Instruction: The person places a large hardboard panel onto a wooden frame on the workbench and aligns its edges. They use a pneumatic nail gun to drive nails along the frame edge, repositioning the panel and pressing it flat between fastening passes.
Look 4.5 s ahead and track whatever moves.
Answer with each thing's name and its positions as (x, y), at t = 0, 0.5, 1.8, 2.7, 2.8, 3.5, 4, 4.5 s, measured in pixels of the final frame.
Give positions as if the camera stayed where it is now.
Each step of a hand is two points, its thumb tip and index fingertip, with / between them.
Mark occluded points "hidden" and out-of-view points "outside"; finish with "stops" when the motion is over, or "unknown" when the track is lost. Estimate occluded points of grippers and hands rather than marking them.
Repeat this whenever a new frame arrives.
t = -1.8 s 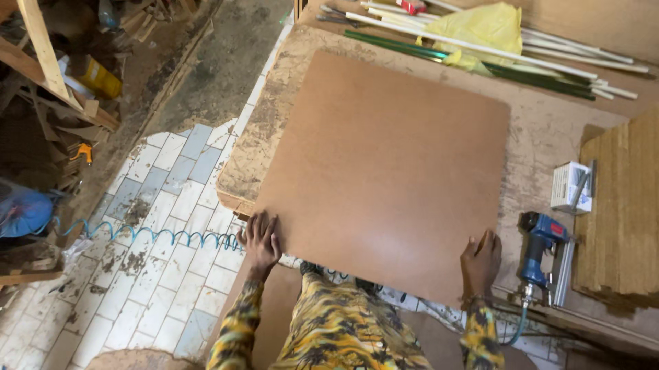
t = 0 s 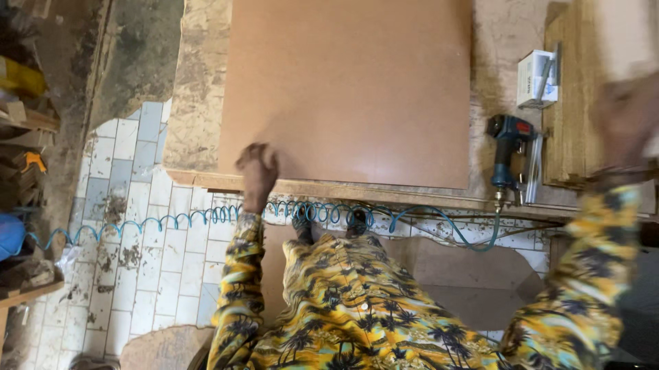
large brown hardboard panel: (348, 72) (348, 72) (335, 110) (330, 140) stops
pale wooden strip: (628, 43) (338, 145) (371, 195) (355, 194) (352, 194) (329, 202) (336, 201) (348, 199)
left hand: (278, 151)/(270, 138) (336, 160)/(328, 127) (312, 186)/(314, 169) (263, 189)/(259, 185) (262, 189)/(256, 186) (252, 191)/(228, 170) (257, 191)/(238, 187) (260, 191)/(252, 190)
right hand: (551, 104)/(592, 69) (372, 169)/(376, 159) (369, 195)/(367, 199) (436, 198)/(439, 195) (434, 199)/(437, 197) (432, 203)/(433, 205) (430, 204)/(452, 194) (444, 206)/(454, 186)

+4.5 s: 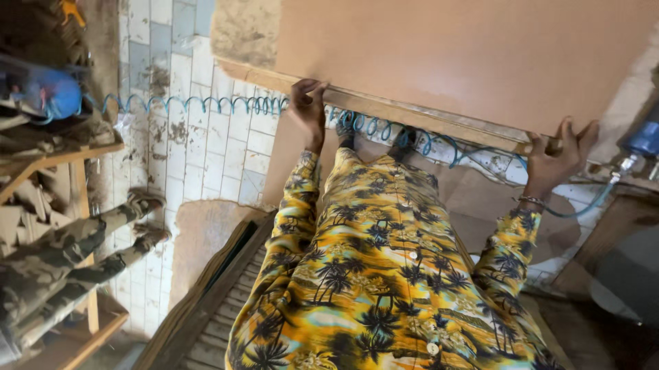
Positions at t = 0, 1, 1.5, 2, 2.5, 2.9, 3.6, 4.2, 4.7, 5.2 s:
large brown hardboard panel: (453, 51) (449, 31) (430, 22) (430, 22) (430, 22) (430, 22) (430, 22) (430, 22) (430, 22) (449, 18)
blue pneumatic nail gun: (646, 136) (646, 136) outside (553, 115) (481, 100) (477, 89) (453, 87) (468, 89) outside outside
left hand: (324, 86)/(314, 84) (321, 80)/(329, 60) (420, 95)/(414, 65) (412, 103)/(423, 72) (428, 107)/(431, 79) (437, 103)/(437, 75) (318, 38)/(295, 21) (307, 32)/(289, 13) (319, 39)/(291, 9) (330, 71)/(300, 23)
right hand: (538, 141)/(565, 119) (532, 134)/(560, 117) (632, 83)/outside (604, 107)/(565, 125) (523, 107)/(519, 130) (526, 87)/(507, 108) (491, 80)/(491, 103) (491, 78)/(500, 104) (631, 47)/outside (586, 59)/(616, 61)

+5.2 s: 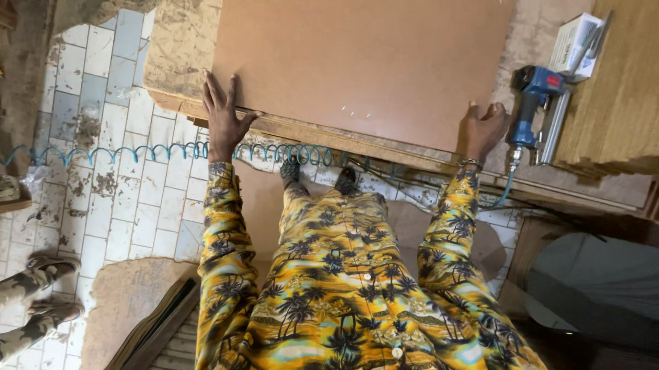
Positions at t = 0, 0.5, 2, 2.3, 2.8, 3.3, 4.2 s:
large brown hardboard panel: (355, 57) (353, 67) (375, 56) (384, 55) outside stops
left hand: (266, 112)/(234, 69) (264, 117)/(237, 76) (268, 113)/(241, 66) (276, 80)/(241, 35) (351, 135)/(339, 97) (352, 130)/(343, 106) (208, 95)/(195, 89)
right hand: (472, 103)/(492, 104) (470, 111)/(480, 107) (471, 116)/(487, 114) (468, 111)/(478, 106) (472, 115)/(488, 112) (446, 111)/(454, 104) outside

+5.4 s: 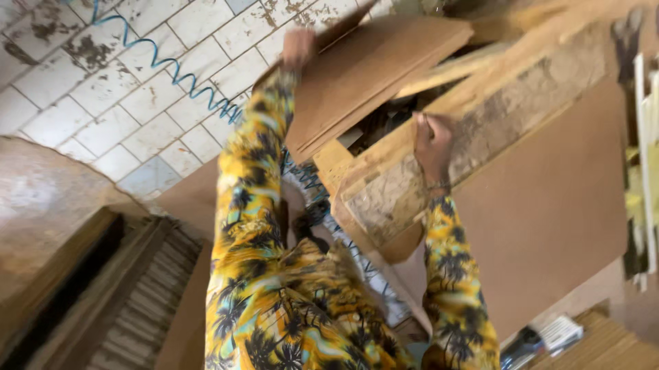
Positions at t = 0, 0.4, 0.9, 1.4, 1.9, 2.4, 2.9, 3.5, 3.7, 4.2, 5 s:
large brown hardboard panel: (324, 36) (403, 129) (538, 289) (478, 239) (509, 236) (514, 246) (517, 248) (497, 260) (498, 264) (497, 267) (504, 269)
right hand: (418, 116)/(415, 113) (427, 103)/(425, 86) (466, 323)/(461, 304) (428, 305)/(447, 310) (437, 301)/(454, 314) (446, 321)/(467, 330) (463, 310)/(474, 317) (474, 307)/(486, 316) (477, 310)/(490, 317) (476, 313)/(484, 318) (524, 297)/(527, 312)

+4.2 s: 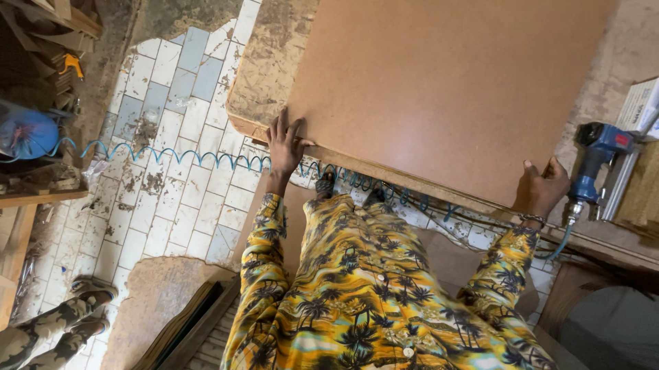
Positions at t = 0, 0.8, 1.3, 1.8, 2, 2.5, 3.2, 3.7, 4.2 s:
large brown hardboard panel: (443, 80) (450, 75) (461, 60) (451, 48) (455, 60) stops
pale wooden strip: hidden hidden hidden hidden hidden outside (536, 93) (407, 148) (423, 223)
left hand: (316, 139)/(301, 115) (346, 149)/(357, 129) (337, 102)/(326, 79) (332, 64)/(312, 40) (329, 58)/(310, 38) (347, 88)/(350, 80) (398, 121)/(399, 95) (397, 165)/(401, 134) (386, 188)/(386, 152)
right hand: (525, 159)/(541, 159) (551, 97)/(565, 107) (554, 100)/(563, 103) (544, 100)/(565, 98) (567, 111)/(607, 85) outside (565, 130)/(575, 117) (429, 197)/(423, 195) (437, 231)/(434, 232)

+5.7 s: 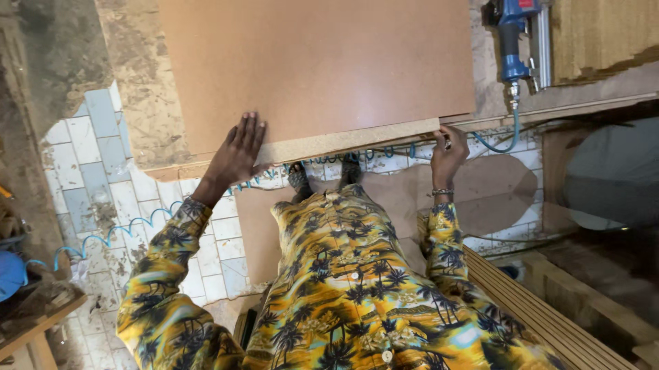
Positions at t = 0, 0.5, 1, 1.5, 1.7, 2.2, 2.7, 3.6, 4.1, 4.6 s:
large brown hardboard panel: (324, 57) (314, 61) (310, 59) (302, 46) (304, 45) (297, 65) stops
pale wooden strip: (345, 140) (349, 127) (345, 130) hidden hidden hidden hidden hidden hidden hidden
blue pneumatic nail gun: (515, 36) (515, 36) (515, 36) (515, 36) (515, 36) (512, 22) (530, 49) (410, 107) (379, 111) (407, 77)
left hand: (272, 162)/(260, 120) (264, 145)/(261, 116) (251, 145)/(261, 122) (241, 145)/(260, 121) (260, 148)/(264, 123) (322, 130)/(304, 103) (331, 130)/(314, 104) (343, 128)/(327, 103) (333, 133)/(326, 103) (329, 121)/(317, 94)
right hand: (437, 132)/(443, 128) (438, 114)/(461, 96) (434, 115)/(454, 91) (434, 108)/(454, 89) (434, 110)/(453, 90) (480, 26)/outside (545, 41)/(511, 66) (421, 100)/(415, 118) (392, 102)/(398, 127) (418, 62)/(422, 92)

